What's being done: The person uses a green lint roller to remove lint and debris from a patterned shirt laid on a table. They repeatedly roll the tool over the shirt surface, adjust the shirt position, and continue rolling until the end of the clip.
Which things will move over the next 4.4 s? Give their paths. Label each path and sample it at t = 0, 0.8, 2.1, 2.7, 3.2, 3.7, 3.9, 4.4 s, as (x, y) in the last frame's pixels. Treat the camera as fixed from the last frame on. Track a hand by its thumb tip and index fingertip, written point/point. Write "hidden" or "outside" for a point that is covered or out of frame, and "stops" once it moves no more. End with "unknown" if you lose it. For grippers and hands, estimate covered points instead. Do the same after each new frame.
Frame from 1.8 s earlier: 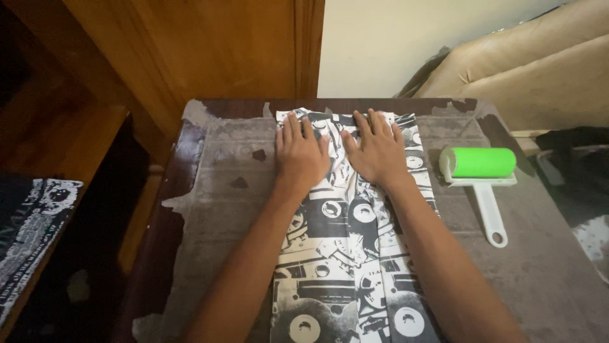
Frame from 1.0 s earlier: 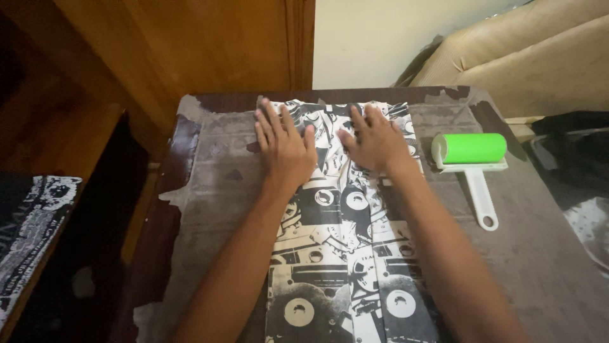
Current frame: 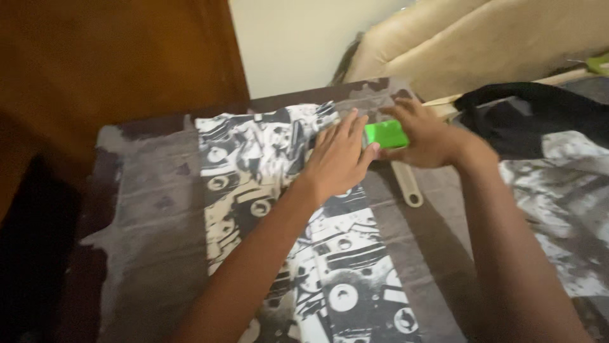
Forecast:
green lint roller with white handle: (388, 146) (337, 106) (218, 123) (209, 112) (216, 122) (216, 128) (217, 133) (219, 138)
left hand: (372, 149)/(363, 119) (328, 104)/(307, 85) (208, 141)/(201, 142) (182, 130)/(182, 122) (179, 121)/(185, 121) stops
right hand: (380, 158)/(383, 108) (343, 139)/(354, 103) (221, 136)/(223, 126) (231, 134)/(214, 121) (237, 136)/(220, 126) (232, 127)/(220, 128) stops

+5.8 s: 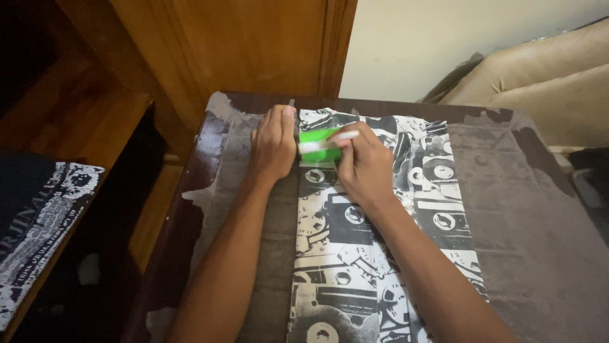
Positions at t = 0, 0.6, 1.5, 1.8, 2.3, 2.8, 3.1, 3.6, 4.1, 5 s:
green lint roller with white handle: (325, 145) (327, 144) (325, 138) (326, 126) (326, 127) (328, 135) (331, 146) (330, 140) (327, 138) (323, 145)
left hand: (287, 113)/(290, 114) (286, 114)/(290, 114) (289, 114)/(292, 115) (291, 116)/(293, 114) (292, 117)/(293, 113) (289, 115)/(295, 117) (288, 113)/(295, 119) (291, 119)/(294, 118) (290, 121)/(293, 118) (288, 121)/(306, 126)
right hand: (345, 136)/(332, 138) (349, 133)/(337, 134) (342, 136)/(332, 134) (342, 139)/(331, 132) (343, 140)/(330, 131) (346, 140)/(334, 134) (351, 136)/(340, 136) (346, 139)/(336, 135) (344, 140)/(335, 136) (330, 174)/(326, 147)

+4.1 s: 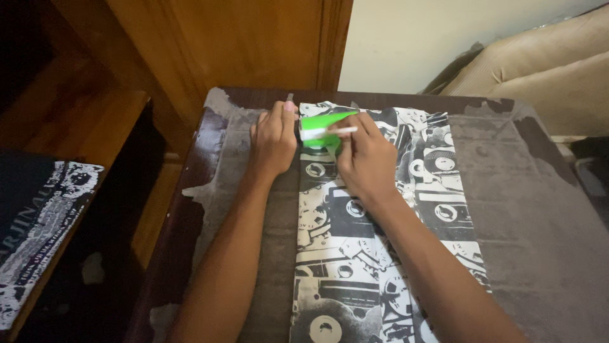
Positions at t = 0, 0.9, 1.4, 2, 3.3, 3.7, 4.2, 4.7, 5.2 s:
green lint roller with white handle: (328, 131) (324, 138) (329, 170) (328, 187) (331, 243) (330, 262) (330, 231) (407, 145) (423, 139)
left hand: (291, 114)/(294, 111) (288, 114)/(307, 119) (291, 116)/(301, 108) (294, 118)/(307, 121) (283, 212)/(284, 183) (284, 209)/(288, 183) (285, 205)/(287, 178) (384, 208)/(384, 200) (424, 181)/(424, 162)
right hand: (345, 133)/(336, 129) (331, 167)/(327, 139) (331, 183)/(340, 168) (330, 193)/(339, 187) (325, 281)/(330, 249) (317, 308)/(334, 290) (332, 261)/(334, 234) (427, 159)/(418, 144) (436, 153)/(432, 138)

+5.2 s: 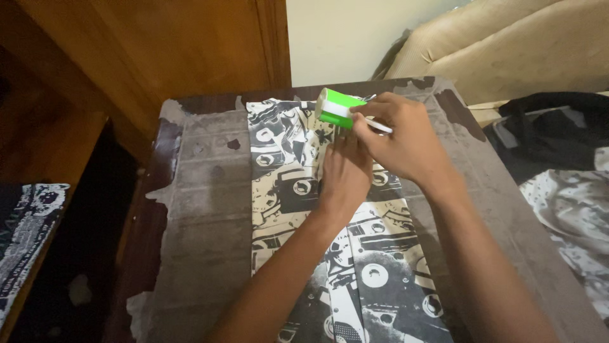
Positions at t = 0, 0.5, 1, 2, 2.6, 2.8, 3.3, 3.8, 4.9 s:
green lint roller with white handle: (345, 111) (345, 112) (347, 128) (333, 117) (331, 128) (324, 154) (304, 125) (304, 119) (338, 153)
left hand: (364, 150)/(362, 133) (359, 151)/(354, 136) (321, 161)/(324, 146) (295, 146)/(284, 124) (295, 149)/(285, 126) (291, 148)/(285, 126) (284, 147)/(274, 127) (282, 147)/(274, 127) (297, 153)/(293, 129)
right hand: (356, 120)/(354, 109) (356, 122)/(355, 109) (354, 134)/(354, 122) (334, 138)/(337, 142) (337, 131)/(342, 117) (334, 150)/(337, 138) (314, 132)/(316, 123) (305, 128)/(306, 120) (344, 145)/(347, 139)

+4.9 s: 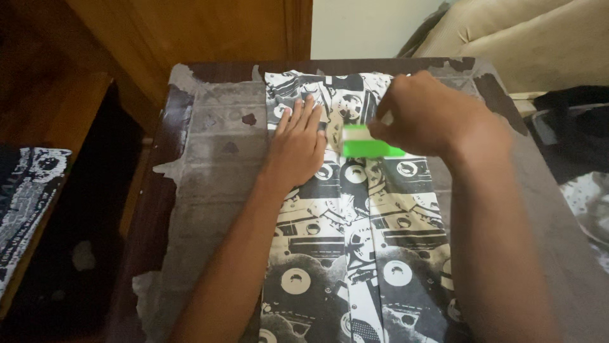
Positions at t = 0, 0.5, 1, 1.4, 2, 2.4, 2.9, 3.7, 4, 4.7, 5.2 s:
green lint roller with white handle: (371, 136) (372, 104) (374, 114) (350, 144) (333, 134) (332, 176) (321, 193) (330, 217) (320, 188) (324, 252) (314, 191)
left hand: (320, 132)/(317, 106) (325, 132)/(317, 103) (318, 124)/(298, 98) (290, 119)/(275, 97) (276, 116)/(271, 97) (260, 88)/(280, 72) (323, 207)/(311, 171) (321, 221)/(328, 218) (311, 211)/(325, 202) (311, 253)/(309, 245) (319, 224)/(329, 193)
right hand: (379, 128)/(382, 122) (381, 107)/(378, 103) (381, 111)/(381, 109) (359, 139)/(363, 133) (336, 137)/(342, 140) (329, 169)/(339, 159) (312, 195)/(318, 186) (355, 150)/(348, 132) stops

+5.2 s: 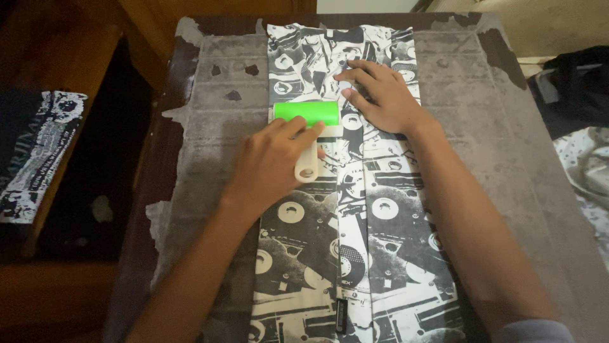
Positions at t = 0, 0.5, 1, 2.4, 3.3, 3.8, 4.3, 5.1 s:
green lint roller with white handle: (305, 127) (308, 135) (308, 152) (307, 231) (309, 270) (307, 271) (307, 295) outside
left hand: (310, 158)/(319, 128) (325, 152)/(316, 146) (317, 183)/(322, 151) (316, 261)/(317, 232) (309, 308)/(316, 268) (313, 308)/(315, 277) outside/(310, 316) outside
right hand: (348, 96)/(340, 80) (349, 97)/(341, 80) (349, 96)/(342, 79) (346, 96)/(339, 80) (332, 160)/(320, 134) (341, 238)/(309, 217) (352, 252)/(309, 220) (337, 271)/(304, 250)

